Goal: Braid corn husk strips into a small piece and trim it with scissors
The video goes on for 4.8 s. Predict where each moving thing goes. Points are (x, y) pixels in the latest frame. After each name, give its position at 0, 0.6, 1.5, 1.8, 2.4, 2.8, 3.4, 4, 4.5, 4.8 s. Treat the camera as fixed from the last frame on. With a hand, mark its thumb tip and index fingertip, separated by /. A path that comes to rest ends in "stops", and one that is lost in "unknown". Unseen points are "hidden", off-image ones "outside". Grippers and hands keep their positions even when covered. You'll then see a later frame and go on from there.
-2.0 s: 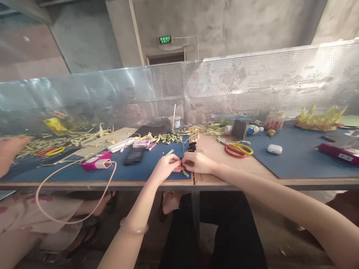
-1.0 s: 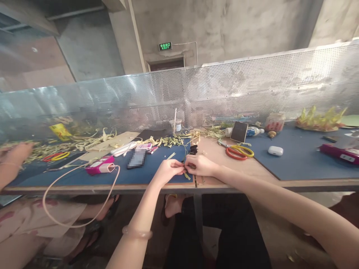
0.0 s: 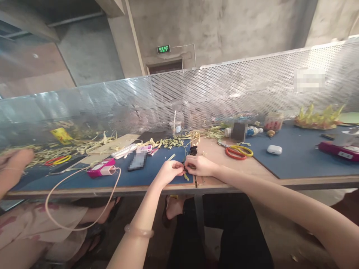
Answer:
left hand: (186, 170)/(185, 170) (184, 169)/(185, 169) (185, 170)/(185, 169) (184, 170)/(185, 169) (184, 170)/(185, 170) (185, 169)/(185, 170) (185, 167)/(184, 169) (183, 164)/(180, 166) (181, 163)/(177, 167) (179, 162)/(176, 166)
right hand: (189, 169)/(187, 169) (189, 170)/(187, 170) (188, 169)/(187, 169) (189, 170)/(187, 170) (189, 170)/(187, 169) (188, 169)/(186, 169) (187, 169)/(186, 169) (190, 169)/(189, 171) (190, 170)/(191, 172) (192, 171)/(195, 173)

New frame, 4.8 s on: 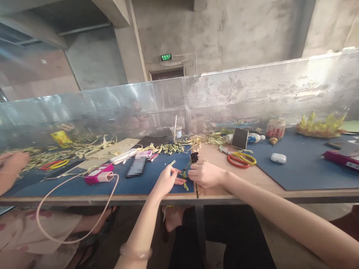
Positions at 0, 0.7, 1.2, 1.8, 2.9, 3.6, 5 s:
small green corn husk braid: (184, 176) (185, 175) (183, 175) (179, 165) (180, 168) stops
left hand: (180, 169)/(177, 173) (179, 170)/(175, 173) (178, 167)/(177, 170) (178, 169)/(175, 163) (180, 171)/(179, 168) (179, 170)/(180, 168) (132, 157)/(139, 165)
right hand: (194, 179)/(196, 181) (196, 179)/(199, 182) (187, 178)/(181, 177) (183, 167)/(180, 167) (182, 169)/(182, 170) (180, 171)/(181, 170) (182, 164)/(184, 167)

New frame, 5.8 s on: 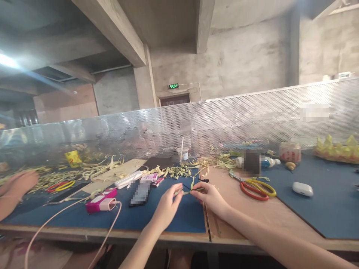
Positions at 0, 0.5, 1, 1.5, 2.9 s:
small green corn husk braid: (191, 190) (189, 191) (191, 196) (193, 203) (194, 208)
left hand: (181, 193)/(182, 185) (188, 193)/(191, 193) (188, 195)/(189, 197) (192, 201)/(193, 204) (193, 207)/(192, 204)
right hand: (191, 193)/(193, 192) (192, 194)/(189, 195) (193, 196)/(192, 199) (199, 201)/(194, 206) (197, 206)/(196, 207)

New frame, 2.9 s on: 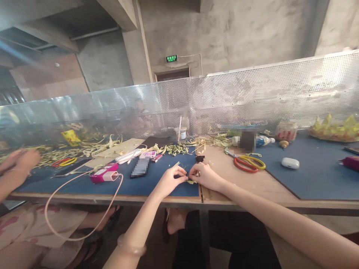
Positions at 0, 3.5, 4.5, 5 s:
small green corn husk braid: (188, 179) (182, 176) stops
left hand: (188, 178)/(187, 176) (182, 179)/(185, 174) (180, 178)/(183, 177) (180, 177)/(182, 178)
right hand: (191, 177)/(191, 178) (187, 181)/(182, 174) (187, 180)/(185, 162) (186, 177)/(183, 178)

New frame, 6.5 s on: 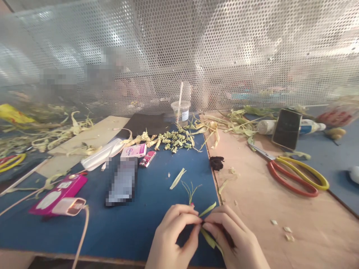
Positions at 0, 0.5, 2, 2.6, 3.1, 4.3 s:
right hand: (211, 223)/(207, 230) (212, 222)/(203, 228) (213, 230)/(204, 233) stops

